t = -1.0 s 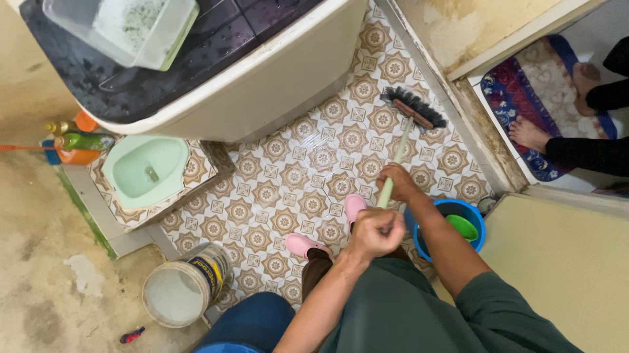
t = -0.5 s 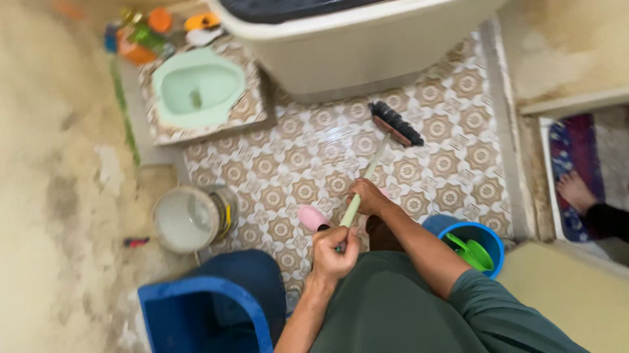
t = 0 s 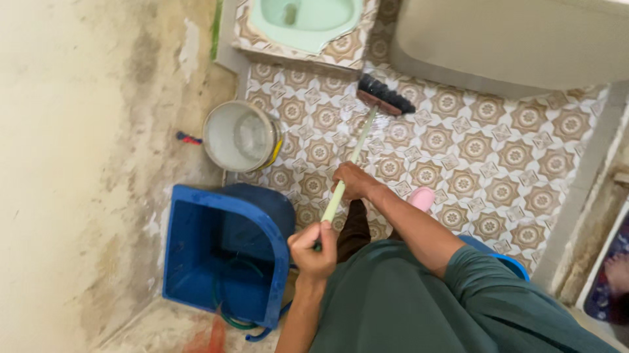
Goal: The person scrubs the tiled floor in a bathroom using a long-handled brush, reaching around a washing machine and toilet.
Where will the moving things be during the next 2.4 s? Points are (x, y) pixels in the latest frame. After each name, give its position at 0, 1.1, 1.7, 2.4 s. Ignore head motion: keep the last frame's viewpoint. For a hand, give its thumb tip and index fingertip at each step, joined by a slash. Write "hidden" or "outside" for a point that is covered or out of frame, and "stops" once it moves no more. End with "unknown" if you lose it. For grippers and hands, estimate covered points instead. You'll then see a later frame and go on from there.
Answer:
long-handled scrub brush with black bristles: (362, 138) (394, 141) (609, 198) (501, 173)
left hand: (326, 220)/(326, 238) (373, 224)/(371, 236) outside/(611, 292) (501, 255)/(477, 267)
right hand: (335, 189)/(344, 187) (351, 188)/(358, 188) (524, 213)/(528, 218) (425, 202)/(435, 207)

